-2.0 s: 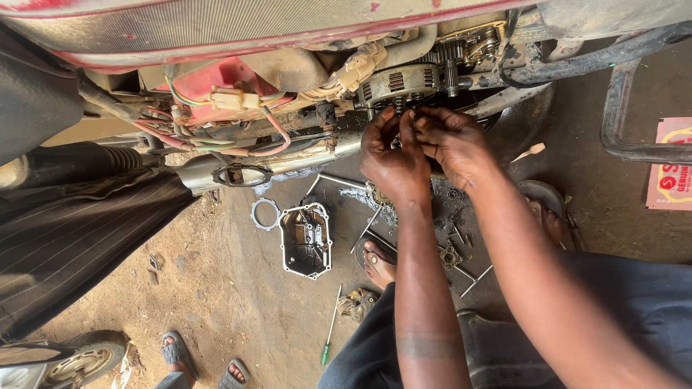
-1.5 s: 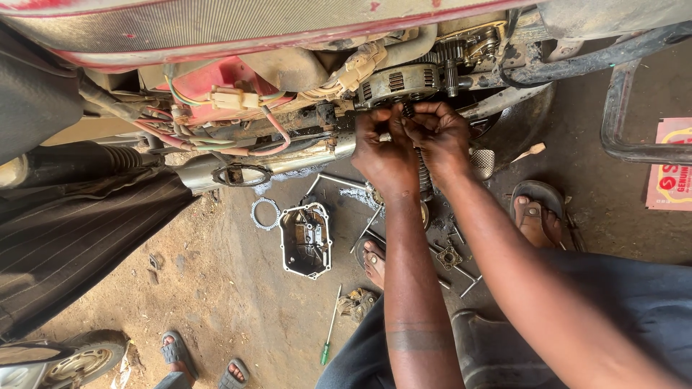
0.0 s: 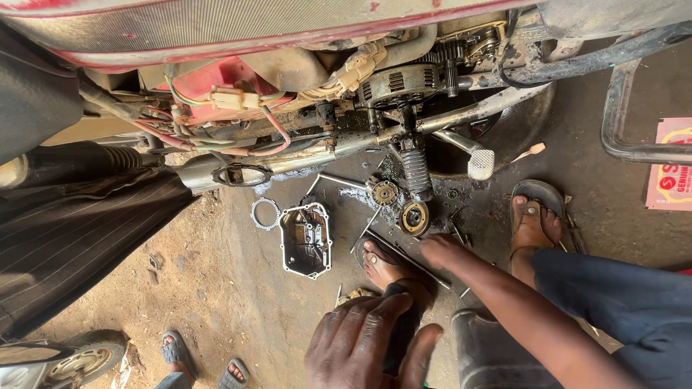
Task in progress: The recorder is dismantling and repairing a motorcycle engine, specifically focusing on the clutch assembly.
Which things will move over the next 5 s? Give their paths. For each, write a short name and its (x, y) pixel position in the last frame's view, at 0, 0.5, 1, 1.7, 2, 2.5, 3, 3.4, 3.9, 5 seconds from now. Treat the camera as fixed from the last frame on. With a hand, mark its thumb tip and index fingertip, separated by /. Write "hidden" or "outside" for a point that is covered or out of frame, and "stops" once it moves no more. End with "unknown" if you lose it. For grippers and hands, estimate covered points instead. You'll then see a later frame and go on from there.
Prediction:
cross-shaped metal clutch lifter plate: (424, 257) (395, 257) (368, 257) (417, 142) (412, 128) (408, 113) (401, 109) stops
left hand: (435, 324)/(399, 295) (430, 326)/(396, 286) (354, 243)/(354, 231) (390, 147)/(408, 123) (394, 139)/(398, 112) (396, 126)/(395, 104) (409, 112)/(404, 126) (401, 112)/(403, 118) stops
right hand: (438, 255)/(435, 254) (441, 260)/(440, 254) (372, 276)/(368, 262) (419, 161)/(417, 130) (426, 125)/(408, 137) (427, 106)/(409, 115) (427, 105)/(422, 119) (425, 107)/(411, 112) stops

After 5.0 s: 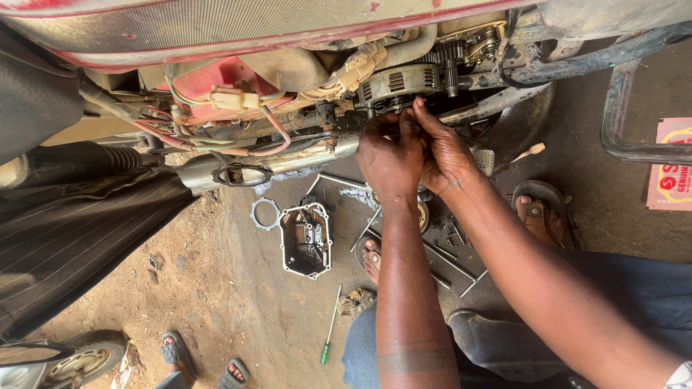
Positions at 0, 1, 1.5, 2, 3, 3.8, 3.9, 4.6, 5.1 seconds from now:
left hand: (404, 112)/(397, 120) (402, 111)/(394, 117) (391, 156)/(388, 157) (371, 258)/(361, 263) (315, 258)/(306, 263) (336, 236)/(326, 245) (341, 222)/(333, 234) (369, 194)/(354, 200) (379, 195)/(364, 199)
right hand: (423, 103)/(411, 113) (423, 104)/(415, 108) (442, 196)/(428, 195) (440, 253)/(440, 252) (409, 275)/(417, 275) (414, 136)/(414, 128) (407, 133)/(408, 123) (403, 121)/(407, 113) (406, 120)/(400, 121)

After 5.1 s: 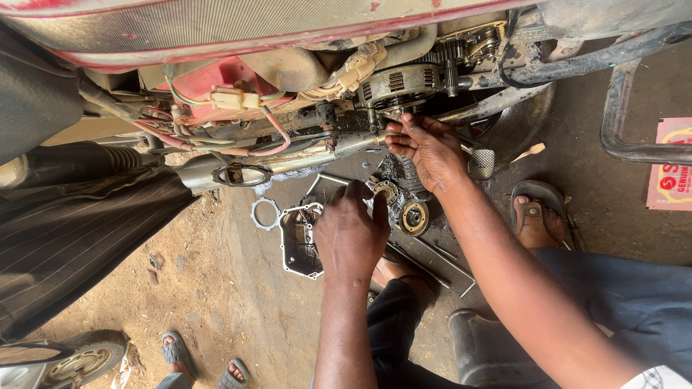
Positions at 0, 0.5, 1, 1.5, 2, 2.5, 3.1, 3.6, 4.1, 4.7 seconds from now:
left hand: (381, 194)/(366, 198) (391, 190)/(376, 192) (392, 194)/(376, 194) (392, 193)/(376, 194) (393, 192)/(377, 193) (388, 189)/(370, 194) (384, 190)/(367, 195) (377, 196)/(359, 198) (370, 195)/(350, 199) (368, 198)/(348, 202)

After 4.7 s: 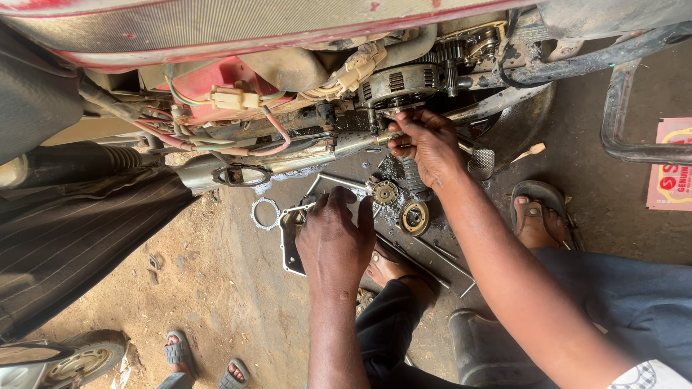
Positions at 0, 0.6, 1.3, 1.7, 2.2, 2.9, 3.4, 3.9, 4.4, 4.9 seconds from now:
left hand: (368, 198)/(348, 202) (368, 199)/(347, 201) (369, 197)/(350, 199) (369, 199)/(349, 202) (375, 208)/(360, 208) (417, 209)/(408, 210) (419, 206)/(410, 212) (406, 200)/(401, 203) (379, 188)/(379, 184) (389, 151)/(388, 149)

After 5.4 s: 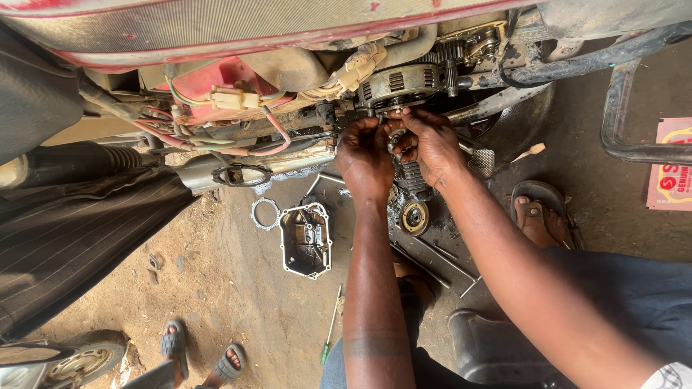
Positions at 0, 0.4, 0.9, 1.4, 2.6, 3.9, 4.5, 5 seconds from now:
left hand: (386, 129)/(379, 124) (380, 123)/(375, 120) (385, 115)/(379, 118) (376, 116)/(390, 118) (383, 117)/(386, 123) stops

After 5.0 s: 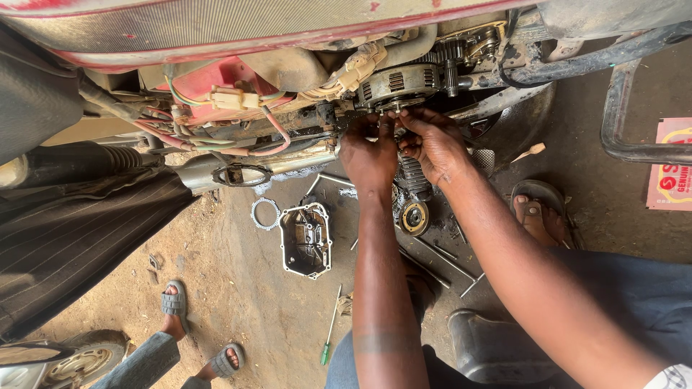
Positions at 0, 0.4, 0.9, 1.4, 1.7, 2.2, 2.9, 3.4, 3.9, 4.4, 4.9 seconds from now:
small steel bolt: hidden hidden hidden hidden hidden (415, 132) (421, 109) stops
left hand: (383, 117)/(376, 121) (448, 216)/(417, 194) (396, 255)/(367, 210) (364, 240)/(337, 202) (346, 235)/(323, 201) (382, 254)/(363, 213) (402, 207)/(383, 171) (398, 212)/(381, 177) (397, 211)/(378, 176) stops
right hand: (406, 113)/(399, 115) (422, 159)/(415, 175) (444, 252)/(447, 249) (453, 236)/(455, 243) (427, 268)/(432, 266) (420, 143)/(415, 141) (430, 119)/(432, 110) (416, 116)/(415, 120) (429, 110)/(414, 118) (416, 115)/(415, 119) (416, 117)/(410, 116)

